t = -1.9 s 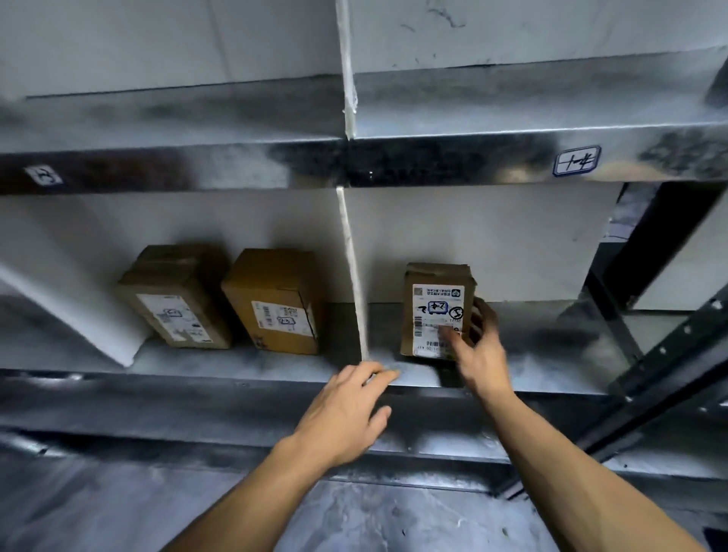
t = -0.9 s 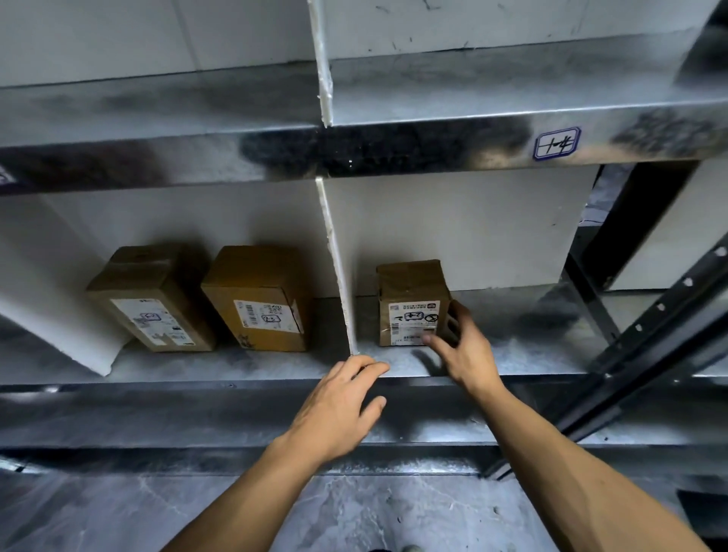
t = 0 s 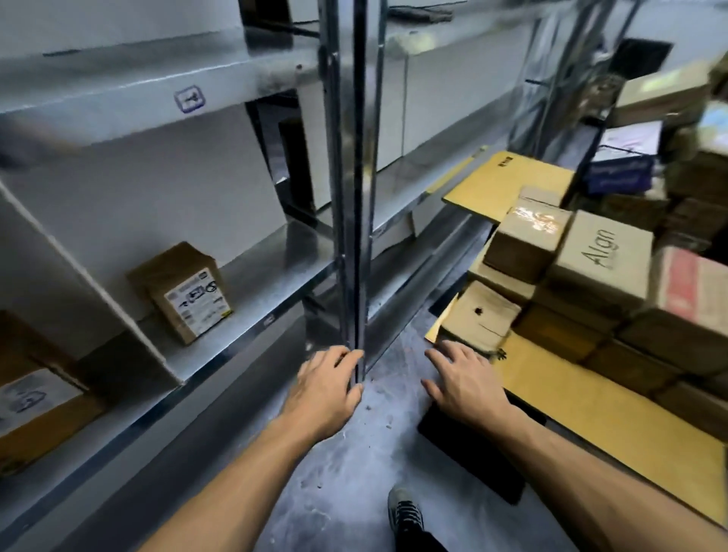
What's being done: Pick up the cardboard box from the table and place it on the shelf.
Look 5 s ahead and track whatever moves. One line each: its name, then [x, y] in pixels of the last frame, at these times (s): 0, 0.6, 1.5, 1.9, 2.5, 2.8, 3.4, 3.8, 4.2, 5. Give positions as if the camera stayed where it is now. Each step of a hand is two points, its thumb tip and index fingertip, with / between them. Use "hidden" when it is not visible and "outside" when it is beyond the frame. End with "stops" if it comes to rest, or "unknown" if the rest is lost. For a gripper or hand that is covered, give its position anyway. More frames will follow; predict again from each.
taped box with handwritten label: [479, 319] [496, 320] [455, 295] [445, 287] [441, 290] [419, 294] [350, 266] [302, 229] [273, 224] [277, 230]
left hand: [362, 379]/[362, 346] [474, 327]/[474, 305] [432, 302]/[420, 291] [443, 301]/[416, 282] [424, 310]/[407, 291] [412, 307]/[385, 287] [345, 291]/[324, 259] [291, 272]/[270, 245] [271, 288]/[256, 267] [284, 286]/[273, 262]
right hand: [421, 379]/[427, 352] [500, 335]/[504, 322] [475, 307]/[475, 285] [469, 288]/[459, 270] [471, 292]/[467, 273] [449, 293]/[444, 277] [361, 280]/[365, 247] [313, 240]/[317, 210] [287, 232]/[293, 211] [314, 251]/[317, 233]

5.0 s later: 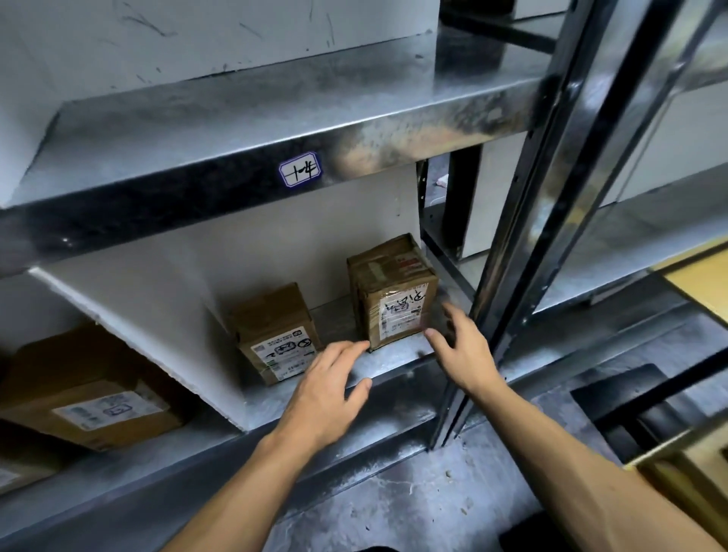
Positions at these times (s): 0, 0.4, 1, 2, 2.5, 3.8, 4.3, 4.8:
left hand: [367, 377]/[367, 339] [413, 399]/[417, 362] [674, 518]/[699, 468] unknown
right hand: [426, 330]/[439, 302] [478, 403]/[486, 380] outside unknown

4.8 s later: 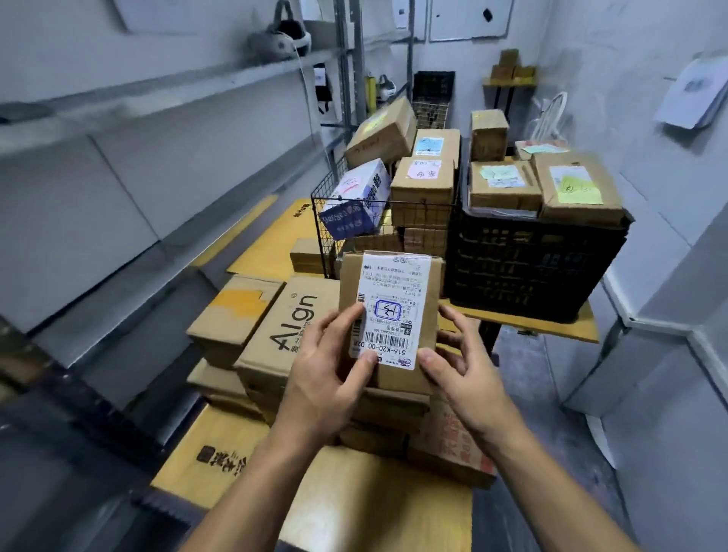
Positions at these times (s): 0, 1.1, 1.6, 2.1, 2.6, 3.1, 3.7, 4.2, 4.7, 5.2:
cardboard box with red stripe: [392, 407] [392, 407] [392, 407] [392, 407] [392, 407] [392, 407] [392, 407] [392, 407] [392, 407] [376, 357]

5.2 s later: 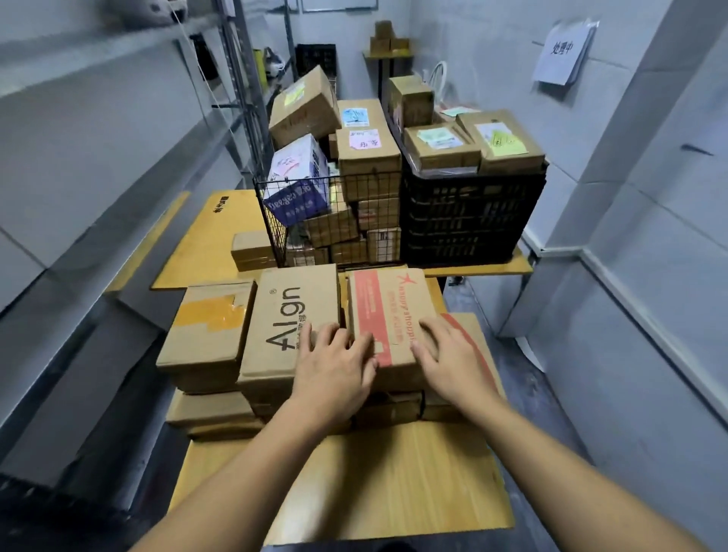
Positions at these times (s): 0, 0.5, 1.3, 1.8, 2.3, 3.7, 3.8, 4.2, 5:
cardboard box with red stripe: [394, 323] [410, 306] [461, 321] [501, 335] [483, 344] hidden hidden hidden hidden
left hand: [379, 356]/[370, 330] [397, 332]/[395, 306] [461, 360]/[426, 318] [465, 366]/[450, 334] [456, 393]/[424, 353] outside unknown
right hand: [414, 338]/[419, 317] [440, 328]/[442, 312] [491, 351]/[488, 336] [528, 365]/[515, 338] [527, 369]/[532, 336] outside/[180, 549] outside unknown

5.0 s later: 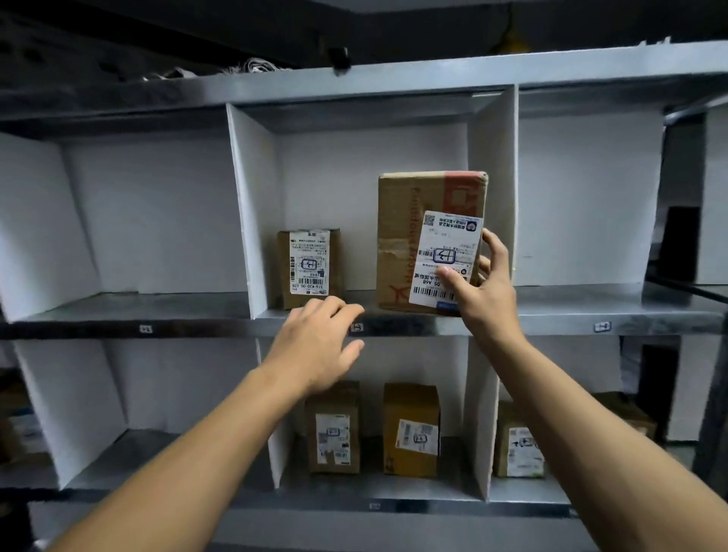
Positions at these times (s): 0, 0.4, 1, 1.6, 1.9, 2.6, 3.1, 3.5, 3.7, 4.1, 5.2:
cardboard box with red stripe: [431, 241] [411, 239] [400, 254] stops
left hand: [363, 335]/[361, 300] [366, 311]/[363, 283] [368, 312]/[364, 287] [340, 348]/[336, 318] [374, 411]/[371, 374] outside outside outside outside outside unknown
right hand: [440, 267]/[479, 229] [422, 252]/[447, 224] [410, 271]/[433, 240] [423, 294]/[445, 270] [454, 410]/[462, 393] outside unknown

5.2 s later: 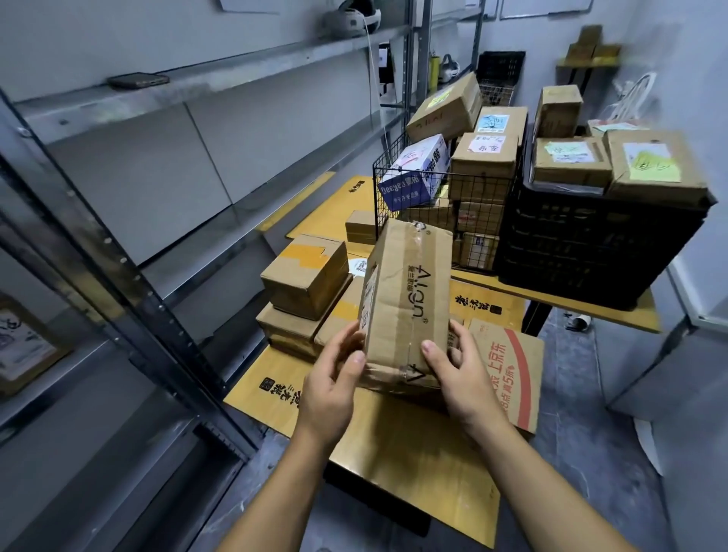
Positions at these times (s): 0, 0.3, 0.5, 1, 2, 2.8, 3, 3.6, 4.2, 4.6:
Algn cardboard box: [405, 305] [379, 305] [368, 310] [289, 313] outside outside outside hidden hidden hidden
left hand: [363, 355]/[359, 322] [338, 353]/[329, 325] [333, 364]/[318, 331] [257, 384]/[232, 346] outside unknown
right hand: [421, 342]/[441, 315] [416, 354]/[426, 324] [416, 356]/[420, 323] [343, 340]/[337, 314] outside outside unknown

